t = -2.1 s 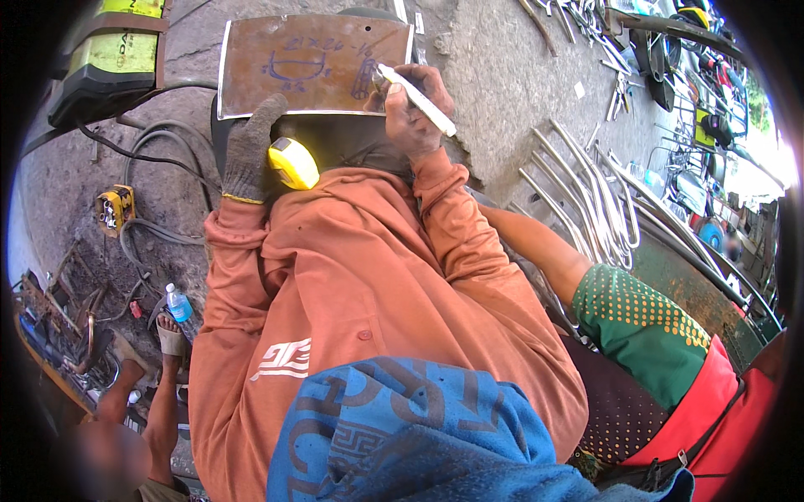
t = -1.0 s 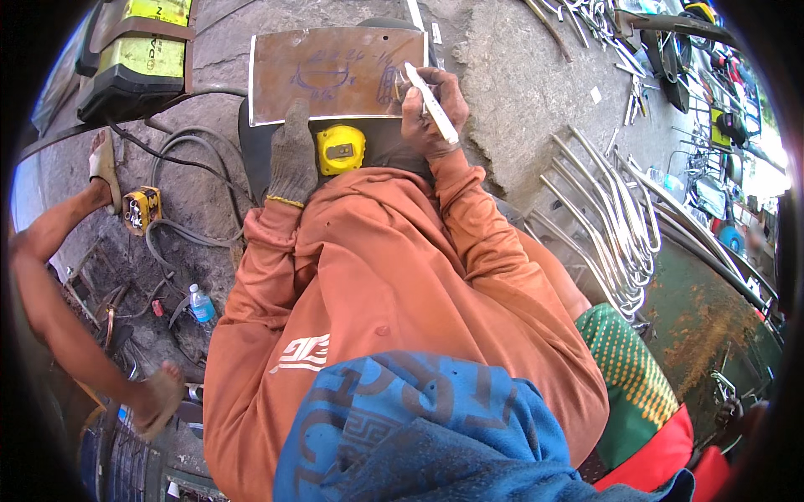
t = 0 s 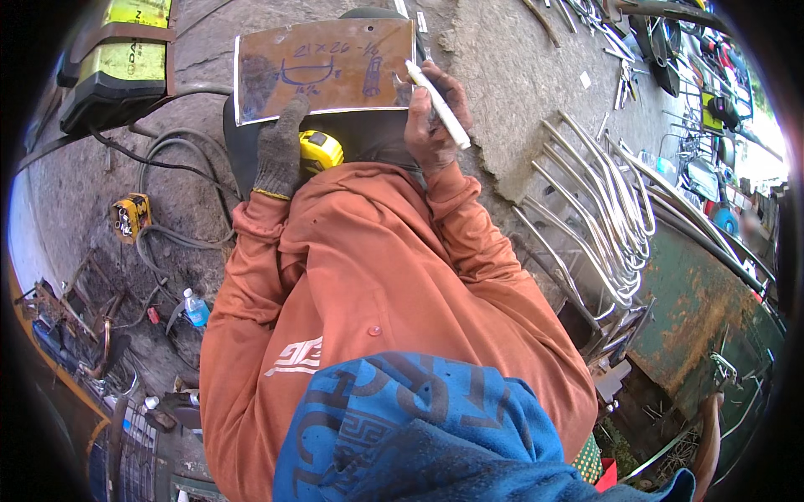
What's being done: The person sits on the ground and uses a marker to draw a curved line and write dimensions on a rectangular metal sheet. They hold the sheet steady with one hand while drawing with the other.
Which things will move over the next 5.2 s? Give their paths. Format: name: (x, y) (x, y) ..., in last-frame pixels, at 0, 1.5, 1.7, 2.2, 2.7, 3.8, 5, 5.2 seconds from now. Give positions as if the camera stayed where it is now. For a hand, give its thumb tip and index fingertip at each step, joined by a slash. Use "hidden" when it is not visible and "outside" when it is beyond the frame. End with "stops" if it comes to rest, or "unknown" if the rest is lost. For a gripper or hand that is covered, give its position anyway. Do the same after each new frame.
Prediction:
left hand: (299, 126)/(302, 101) (302, 115)/(302, 106) (296, 103)/(307, 107) (293, 104)/(301, 109) (297, 116)/(299, 104) (298, 104)/(303, 105) (299, 122)/(303, 100) (301, 126)/(302, 100)

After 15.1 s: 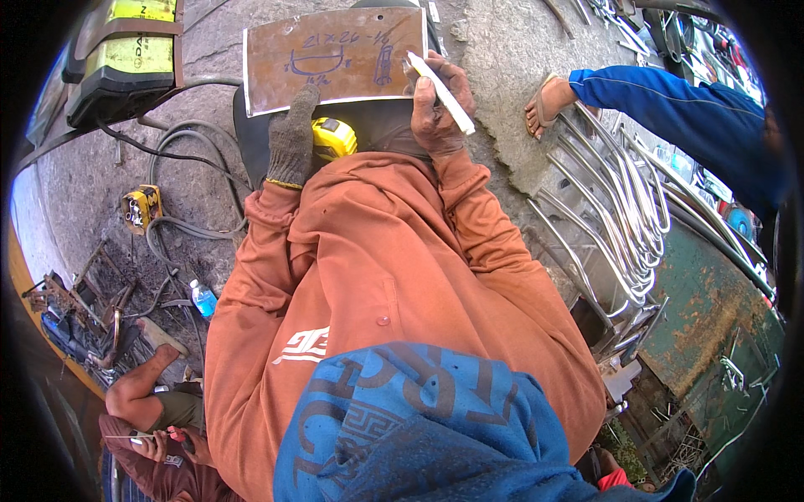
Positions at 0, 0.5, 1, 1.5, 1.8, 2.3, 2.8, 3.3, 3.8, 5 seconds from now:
white marker pen: (442, 93) (441, 93) (439, 88) (427, 87) (425, 88) (428, 92) (427, 100) (423, 101) (422, 99) outside
yellow tape measure: (333, 137) (333, 137) (333, 137) (333, 137) (333, 137) (333, 137) (333, 137) (333, 137) (333, 137) (167, 157)
left hand: (311, 109)/(315, 90) (313, 105)/(316, 92) (312, 108)/(313, 90) (314, 107)/(316, 91) (312, 112)/(314, 88) (313, 105)/(316, 91) (312, 108)/(316, 91) (313, 108)/(317, 92) (308, 97)/(315, 95) outside
right hand: (421, 80)/(427, 64) (420, 80)/(426, 63) (419, 76)/(426, 54) (409, 74)/(414, 50) (407, 77)/(411, 51) (408, 82)/(415, 52) (413, 89)/(415, 58) (406, 91)/(407, 60) (408, 89)/(411, 59) outside

